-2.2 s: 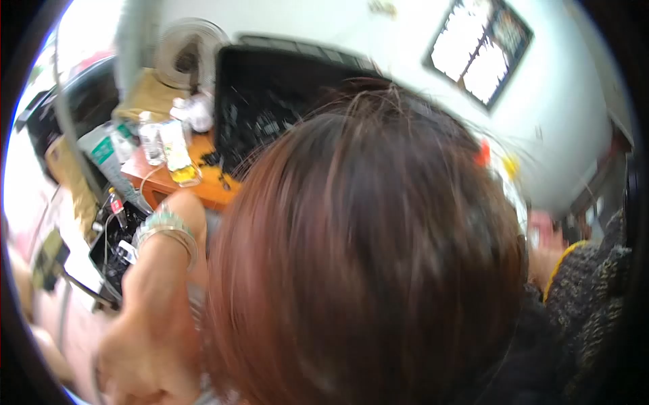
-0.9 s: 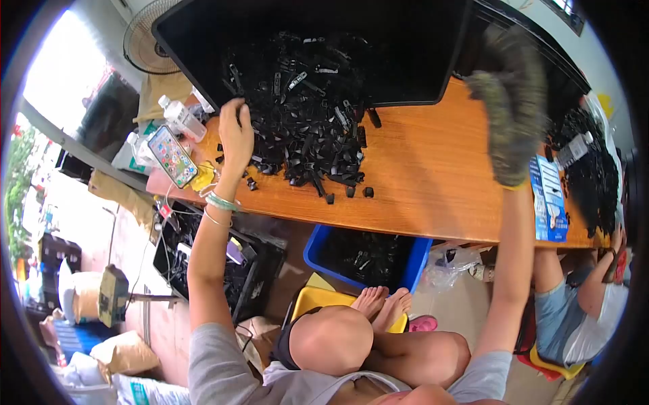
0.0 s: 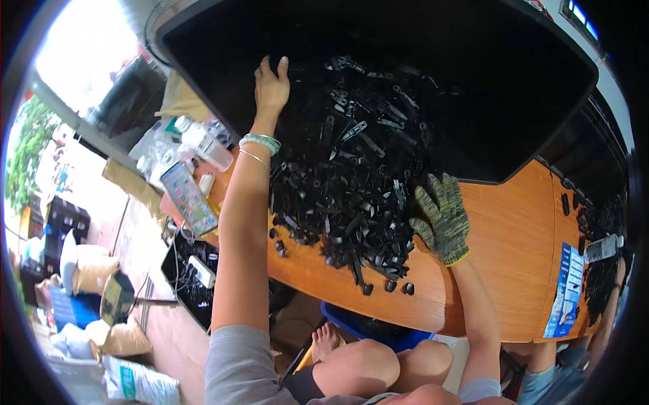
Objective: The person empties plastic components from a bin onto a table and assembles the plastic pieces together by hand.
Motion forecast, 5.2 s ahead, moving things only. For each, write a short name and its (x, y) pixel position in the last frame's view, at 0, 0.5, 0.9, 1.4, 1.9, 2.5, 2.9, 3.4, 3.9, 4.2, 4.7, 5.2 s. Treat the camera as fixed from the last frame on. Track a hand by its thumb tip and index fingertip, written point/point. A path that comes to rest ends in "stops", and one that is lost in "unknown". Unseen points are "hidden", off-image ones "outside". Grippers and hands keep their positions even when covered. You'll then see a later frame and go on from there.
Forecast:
pile of black plastic parts: (350, 172) (351, 177) (361, 183) (378, 199) (397, 193) (397, 193) (383, 228) stops
long black plastic piece: hidden hidden hidden hidden (521, 289) (521, 289) (521, 289) (522, 294) (484, 309) (457, 317) (407, 328) (402, 336)
small black plastic cap: hidden hidden hidden hidden hidden hidden hidden hidden hidden (355, 286) (388, 325) (393, 333)
left hand: (282, 59)/(262, 56) (325, 62)/(298, 50) (379, 86)/(354, 64) (465, 150)/(456, 122) (442, 246)/(453, 212) (433, 306)/(452, 281) (435, 307)/(453, 285) (375, 316)/(379, 314) (362, 292)/(358, 287) (360, 282)/(357, 279) (380, 316)/(383, 315) (391, 328)/(396, 327)
right hand: (415, 219)/(421, 186) (394, 212)/(401, 176) (404, 199)/(427, 163) (440, 227)/(472, 197) (470, 271)/(491, 248) (494, 220)/(499, 207) (521, 276)/(521, 262) (510, 304)/(518, 289) (419, 335)/(423, 325) (417, 334)/(426, 314) (414, 337)/(414, 327) (412, 372)/(413, 355)

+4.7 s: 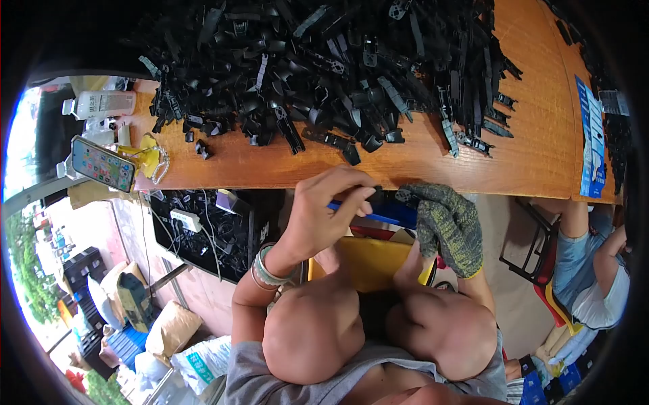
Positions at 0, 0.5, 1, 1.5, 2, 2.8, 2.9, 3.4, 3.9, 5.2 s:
long black plastic piece: (405, 194) (402, 211) (409, 213) (412, 217) (413, 218) (414, 220) (413, 224) (394, 226) hidden hidden
small black plastic cap: (374, 196) (387, 207) (392, 208) (393, 214) (396, 214) hidden hidden hidden hidden hidden
long black plastic piece: (324, 137) (324, 137) (324, 137) (324, 137) (324, 137) (324, 137) (324, 137) (324, 137) (335, 151) (400, 204)
left hand: (356, 184)/(360, 182) (381, 200)/(388, 197) (387, 202)/(394, 199) (383, 204)/(391, 200) (393, 210)/(398, 202) (396, 199)/(390, 208) (401, 196)/(391, 211) (383, 197)/(373, 208) (328, 174)/(336, 157) (387, 172)/(384, 193)
right hand: (422, 207)/(417, 189) (436, 265)/(431, 236) (421, 329)/(409, 318) (411, 326)/(404, 313) (407, 322)/(403, 304) (418, 305)/(410, 286) (377, 254)/(368, 235) (393, 280)/(380, 266) (403, 202)/(393, 185) (410, 218)/(401, 203)

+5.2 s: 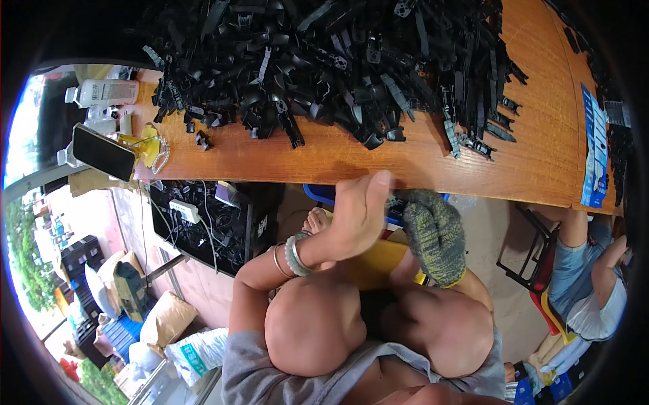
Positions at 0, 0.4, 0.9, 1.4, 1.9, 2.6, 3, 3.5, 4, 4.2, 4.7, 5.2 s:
long black plastic piece: (289, 124) (289, 124) (292, 128) hidden hidden (396, 173) (406, 195) hidden hidden hidden hidden hidden
small black plastic cap: hidden hidden hidden hidden (310, 144) (379, 167) hidden hidden hidden hidden hidden hidden
long black plastic piece: (476, 147) (476, 147) (476, 147) (476, 147) (476, 147) (476, 147) (476, 147) (473, 143) (484, 161) (477, 169) (426, 180) (425, 182)
small black plastic cap: (394, 135) (394, 135) (394, 135) (394, 135) (394, 135) (394, 135) (394, 135) (399, 136) (403, 137) (412, 147) (411, 163) (411, 180)
left hand: (385, 172)/(381, 194) (315, 136)/(306, 137) (288, 143)/(280, 149) (302, 148)/(302, 144) (310, 138)/(304, 132) (378, 163)/(376, 174) (404, 172)/(396, 187) (421, 142)/(431, 134) (394, 136)/(396, 129) (401, 145)/(408, 138) (408, 182)/(415, 176) (404, 171)/(413, 166)
right hand: (406, 220)/(398, 204) (421, 219)/(422, 198) (395, 203)/(385, 198) (371, 174)/(363, 147) (403, 182)/(392, 158) (411, 196)/(408, 174) (415, 203)/(411, 188) (498, 162)/(503, 149) (494, 174)/(503, 161) (493, 187)/(490, 169) (444, 189)/(440, 162) (446, 194)/(442, 178)

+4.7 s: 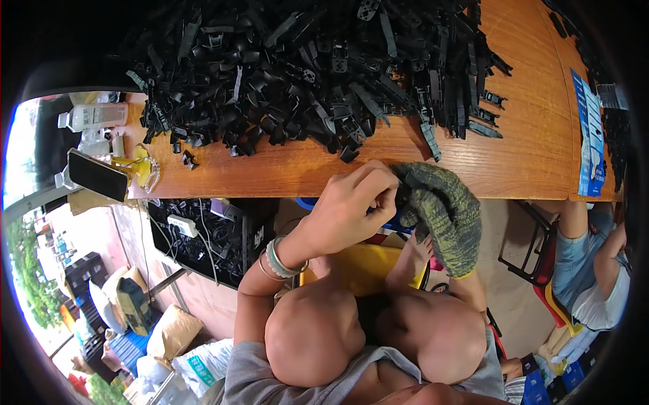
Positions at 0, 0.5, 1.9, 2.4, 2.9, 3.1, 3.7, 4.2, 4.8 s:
small black plastic cap: (388, 171) (387, 189) hidden hidden hidden hidden hidden hidden hidden
long black plastic piece: (430, 141) (430, 141) (439, 153) (390, 190) (389, 194) (385, 200) hidden hidden hidden
small black plastic cap: (348, 154) (348, 154) (339, 166) (373, 191) (377, 190) hidden hidden hidden hidden
long black plastic piece: hidden hidden hidden hidden hidden hidden hidden (396, 136) (403, 178)
left hand: (385, 191)/(391, 184) (378, 181)/(387, 175) (352, 172)/(339, 161) (366, 181)/(374, 176) (376, 180)/(380, 179) (375, 172)/(372, 192) (353, 142)/(359, 128) (380, 143)/(389, 124) (331, 160)/(324, 159)
right hand: (421, 196)/(416, 169) (426, 201)/(421, 184) (437, 163)/(447, 149) (418, 202)/(408, 184) (405, 207)/(398, 195) (401, 217)/(389, 205) (425, 185)/(421, 168) (416, 176)/(421, 155) (410, 189)/(414, 170)

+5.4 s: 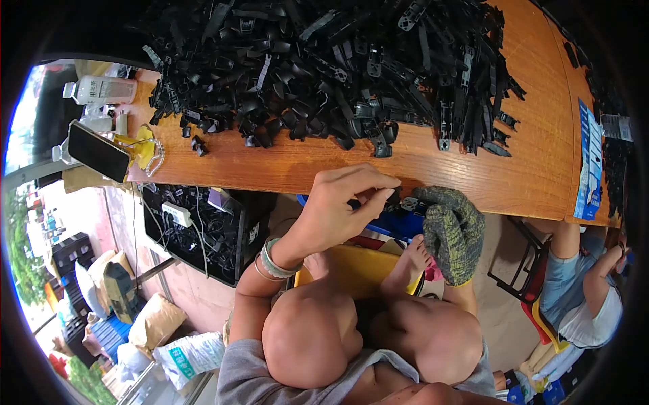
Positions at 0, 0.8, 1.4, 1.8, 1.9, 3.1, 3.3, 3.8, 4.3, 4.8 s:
long black plastic piece: hidden hidden hidden hidden hidden (417, 192) (413, 190) (409, 196) (419, 220) hidden
small black plastic cap: (382, 149) (382, 149) (387, 156) (389, 155) (389, 155) (403, 179) (399, 181) hidden hidden hidden
left hand: (382, 190)/(392, 182) (404, 185)/(394, 199) (379, 161)/(383, 148) (371, 130)/(385, 113) (374, 130)/(388, 114) (393, 176)/(397, 175) (393, 179)/(392, 185) (403, 173)/(393, 190) (425, 191)/(414, 202) (414, 123)/(429, 106)
right hand: (427, 209)/(422, 194) (415, 222)/(411, 206) (428, 212)/(427, 197) (430, 198)/(426, 187) (432, 198)/(427, 186) (426, 211)/(422, 192) (426, 210)/(421, 195) (416, 216)/(411, 200) (417, 227)/(417, 211) (442, 211)/(436, 192)

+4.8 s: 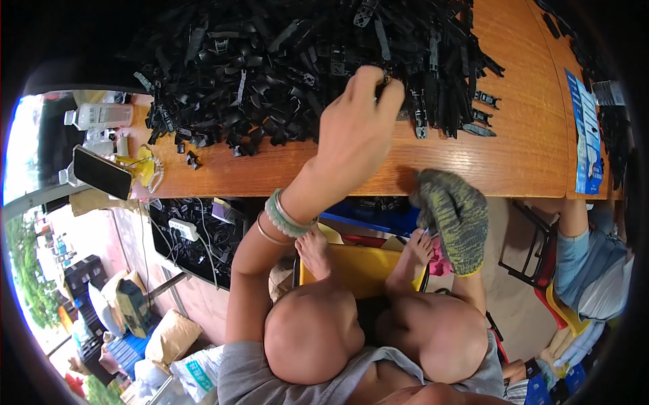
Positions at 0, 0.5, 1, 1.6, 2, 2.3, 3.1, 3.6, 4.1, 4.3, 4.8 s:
long black plastic piece: (385, 83) (405, 118) (421, 152) (403, 180) (392, 182) (396, 182) (392, 192) hidden hidden hidden hidden
small black plastic cap: hidden hidden (358, 153) (378, 182) (379, 180) (375, 177) hidden hidden hidden hidden hidden
small black plastic cap: (370, 128) (371, 128) (374, 141) (374, 141) (374, 141) (374, 141) (374, 141) (374, 141) (374, 141) (377, 140) (396, 176)
long black plastic piece: hidden hidden hidden hidden hidden hidden hidden hidden hidden (443, 148) (410, 180)
left hand: (383, 114)/(394, 94) (375, 136)/(361, 126) (366, 156)/(361, 143) (372, 171)/(381, 165) (375, 173)/(386, 167) (372, 168)/(382, 162) (381, 163)/(384, 184) (389, 154)/(380, 161) (401, 179)/(399, 173) (372, 146)/(367, 141) (383, 167)/(394, 164)
right hand: (423, 198)/(416, 180) (422, 184)/(415, 165) (436, 178)/(428, 158) (422, 187)/(414, 169) (406, 200)/(401, 182) (411, 201)/(406, 182) (411, 210)/(406, 191) (409, 221)/(409, 198) (418, 181)/(426, 144) (445, 172)/(445, 144) (434, 185)/(422, 172)

